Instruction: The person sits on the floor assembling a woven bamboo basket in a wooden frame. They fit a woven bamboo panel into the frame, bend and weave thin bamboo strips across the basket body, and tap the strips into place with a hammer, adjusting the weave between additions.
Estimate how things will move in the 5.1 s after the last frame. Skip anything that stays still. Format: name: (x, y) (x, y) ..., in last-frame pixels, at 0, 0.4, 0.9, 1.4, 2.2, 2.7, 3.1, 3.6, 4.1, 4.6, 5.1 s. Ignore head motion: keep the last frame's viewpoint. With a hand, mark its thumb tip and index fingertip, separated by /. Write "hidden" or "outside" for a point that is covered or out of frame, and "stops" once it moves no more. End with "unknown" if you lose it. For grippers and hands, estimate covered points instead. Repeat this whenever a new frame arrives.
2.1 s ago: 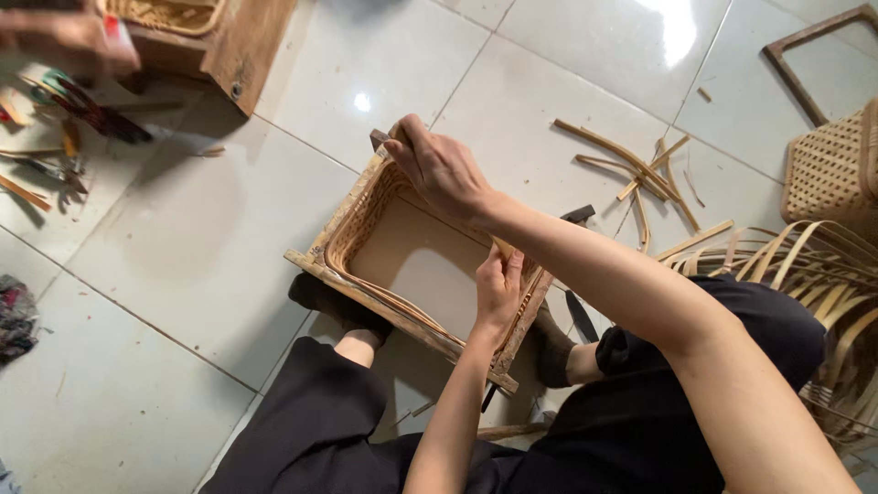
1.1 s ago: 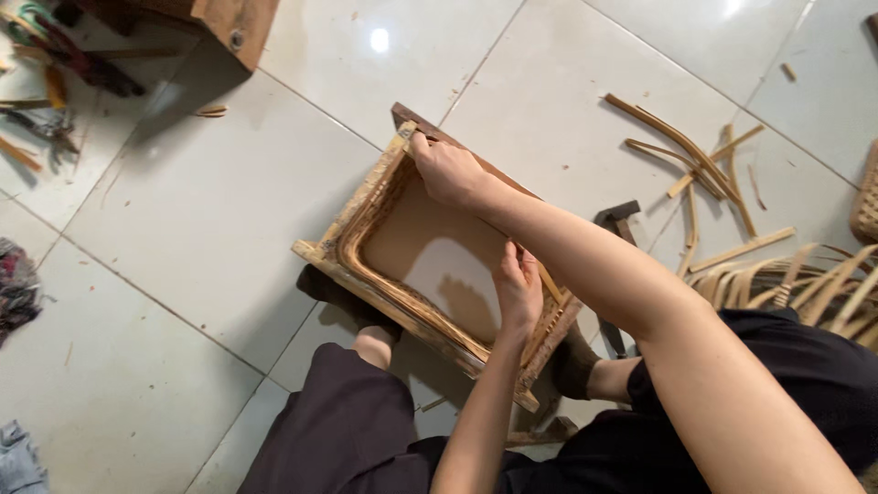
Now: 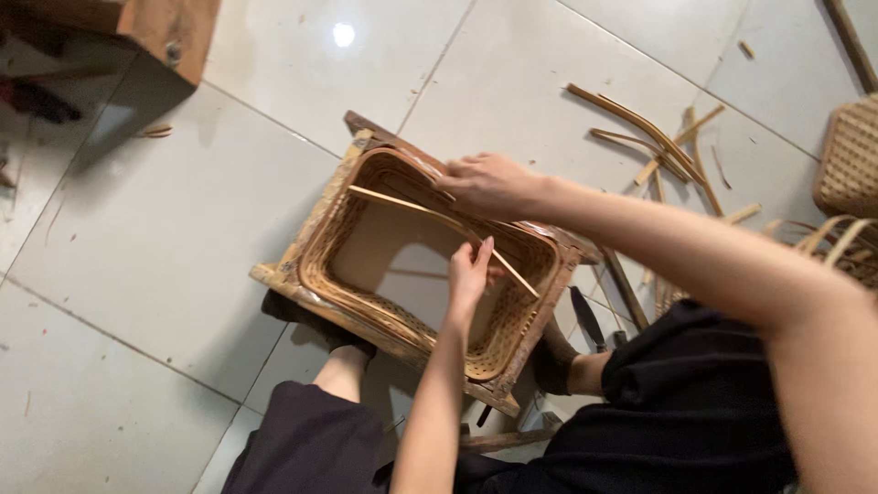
woven bamboo basket in wooden frame: (423, 263) (423, 263) (423, 263) (423, 263) (423, 263) (423, 263) (423, 263) (423, 263) (429, 258) (431, 197) (462, 200)
long bamboo strip: (450, 224) (459, 156) stops
long bamboo strip: (661, 140) (661, 140) (660, 151) (620, 190) (485, 323) (453, 282) (408, 262) (429, 262) (470, 197) stops
left hand: (491, 242)/(490, 253) (508, 346)/(503, 328) (473, 368)/(468, 350) (503, 304)/(476, 270) (499, 304)/(499, 297) (486, 282)/(480, 282) (482, 286)/(470, 269) (491, 269)/(488, 265) (380, 226)/(370, 208) (389, 452)/(394, 377) (415, 493)/(391, 368)
right hand: (451, 208)/(437, 182) (664, 180)/(663, 172) (676, 196)/(691, 177) (624, 112)/(627, 103) (354, 210)/(372, 203) (363, 202)/(361, 189) (366, 219)/(363, 209) (390, 236)/(368, 200) (473, 369)/(457, 340) (505, 263)/(501, 251) (606, 230)/(608, 214)

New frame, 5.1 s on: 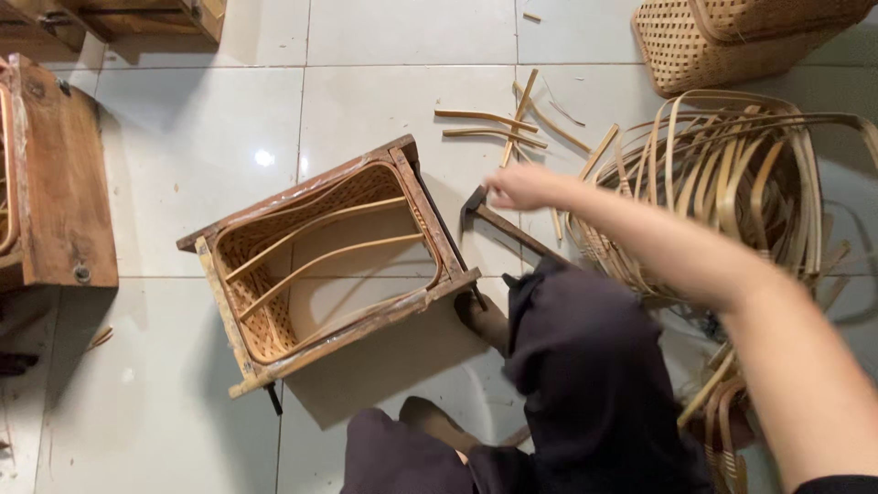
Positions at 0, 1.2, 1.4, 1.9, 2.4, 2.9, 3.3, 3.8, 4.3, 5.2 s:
hammer with wooden handle: (514, 233) (427, 169) (433, 169) (481, 217) (521, 265) (402, 257) (273, 271) (246, 243) (286, 294) (384, 188)
left hand: outside/(237, 415) (419, 342)/(400, 309) (422, 341)/(402, 310) (427, 331)/(407, 306) (430, 328)/(408, 305) (442, 312)/(416, 288) (443, 307)/(418, 286) (444, 306)/(418, 284) (446, 302)/(422, 282) (439, 312)/(411, 291)
right hand: (491, 205)/(489, 191) (444, 189)/(442, 176) (455, 190)/(457, 178) (501, 238)/(494, 216) (534, 283)/(527, 257) (437, 270)/(419, 251) (318, 272)/(292, 253) (300, 246)/(274, 231) (334, 291)/(306, 277) (430, 209)/(419, 178)

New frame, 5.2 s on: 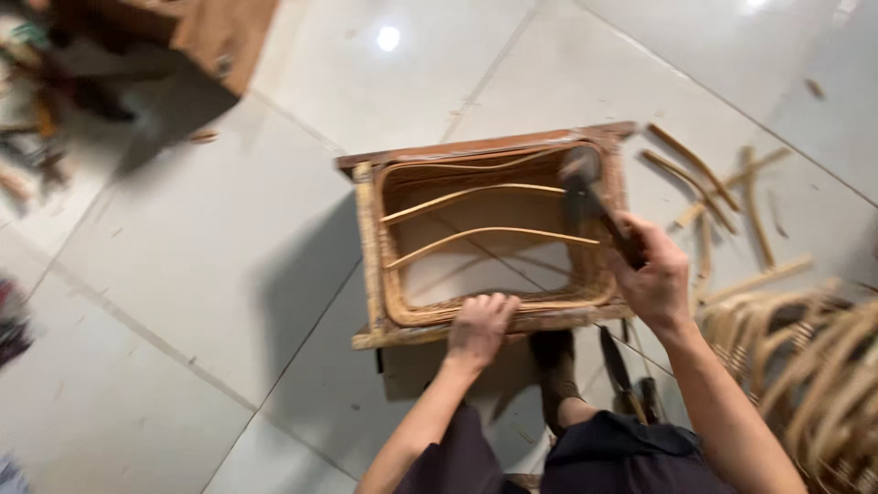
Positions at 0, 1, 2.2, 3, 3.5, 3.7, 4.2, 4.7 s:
hammer with wooden handle: (606, 217) (671, 274) stops
short bamboo strip: (693, 184) (682, 177) (600, 258) (567, 261) (570, 264) (569, 267) (571, 271) (571, 234)
short bamboo strip: (704, 254) (704, 254) (704, 254) (704, 254) (704, 254) (704, 254) (704, 254) (686, 284)
short bamboo strip: (696, 162) (684, 172) (717, 154) stops
left hand: (525, 338)/(513, 303) (514, 366)/(511, 330) (528, 356)/(519, 332) (513, 223)/(506, 193) (500, 188)/(500, 178) (500, 186)/(500, 176) (490, 197)/(495, 180) (492, 370)/(492, 336)
right hand: (607, 250)/(622, 215) (694, 227)/(713, 226) (597, 161)/(577, 173) (538, 174)/(545, 181) (537, 187)/(545, 194) (539, 198)/(540, 197) (516, 199)/(524, 190) (673, 215)/(681, 203)

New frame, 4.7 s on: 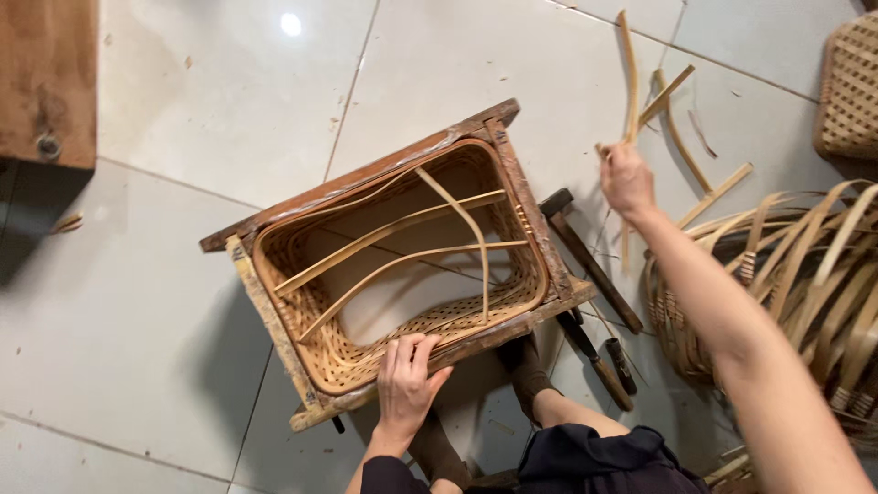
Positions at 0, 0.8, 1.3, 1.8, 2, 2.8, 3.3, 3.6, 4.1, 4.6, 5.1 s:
short bamboo strip: (624, 226) (446, 268) (453, 265) (451, 268) (447, 266) (439, 240) stops
short bamboo strip: (656, 106) (656, 106) (656, 106) (656, 106) (656, 106) (678, 136) (451, 271) (409, 279) (419, 275) (417, 280) (413, 282)
left hand: (447, 370)/(436, 338) (452, 356)/(435, 344) (382, 186)/(376, 169) (381, 179)/(375, 174) (379, 180)/(373, 174) (424, 378)/(407, 349) (427, 368)/(404, 343) (431, 364)/(405, 341) (365, 195)/(356, 174) (354, 191)/(351, 186) (353, 192)/(350, 187)
right hand: (600, 154)/(604, 140) (421, 173)/(420, 176) (416, 183)/(425, 179) (414, 191)/(418, 189) (415, 195)/(414, 183) (715, 170)/(720, 167) (455, 149)/(444, 149) (389, 183)/(388, 191) (386, 191)/(393, 187) (391, 210)/(391, 203) (387, 213)/(387, 204)

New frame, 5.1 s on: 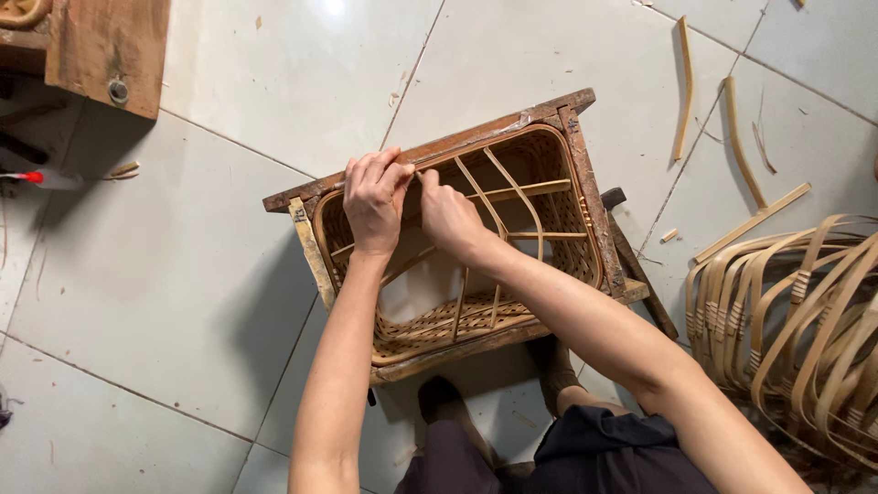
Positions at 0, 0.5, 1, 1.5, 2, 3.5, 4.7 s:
hammer with wooden handle: (634, 266) (634, 266) (634, 266) (634, 266) (634, 266) (634, 266) (629, 174)
short bamboo strip: (464, 268) (462, 270) (457, 239) stops
short bamboo strip: (685, 88) (685, 88) (690, 88) (728, 79) (419, 260) (434, 260) (424, 253)
left hand: (407, 173)/(405, 169) (406, 176)/(403, 169) (350, 210)/(361, 189) (374, 188)/(371, 180) (379, 178)/(376, 169) (374, 182)/(371, 174) (394, 205)/(408, 160)
right hand: (434, 198)/(435, 189) (429, 199)/(431, 191) (667, 113)/(700, 97) (778, 1)/outside (400, 160)/(396, 171) (403, 198)/(404, 193) (628, 222)/(628, 196)

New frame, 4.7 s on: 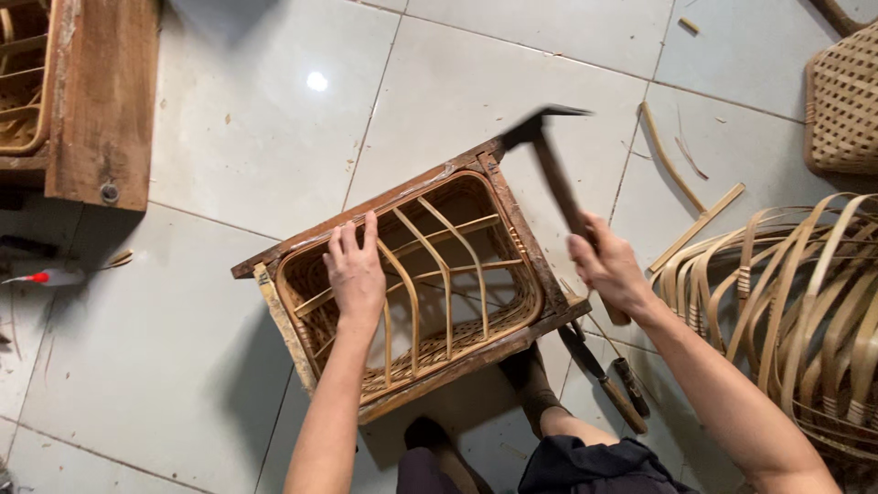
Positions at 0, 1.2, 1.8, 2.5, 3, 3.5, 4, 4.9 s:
hammer with wooden handle: (565, 199) (534, 206) (587, 265) (557, 342) (483, 357) (425, 362) (339, 278) (346, 239)
left hand: (361, 255)/(368, 214) (327, 260)/(333, 226) (341, 391)/(327, 368) (350, 374)/(328, 349) (347, 364)/(330, 343) (307, 362)/(330, 337) (352, 358)/(333, 344) (340, 356)/(335, 349)
right hand: (571, 242)/(570, 218) (555, 244)/(551, 205) (609, 311)/(610, 272) (601, 367)/(581, 335) (542, 367)/(507, 340) (490, 364)/(444, 342) (403, 295)/(375, 265) (403, 260)/(377, 230)

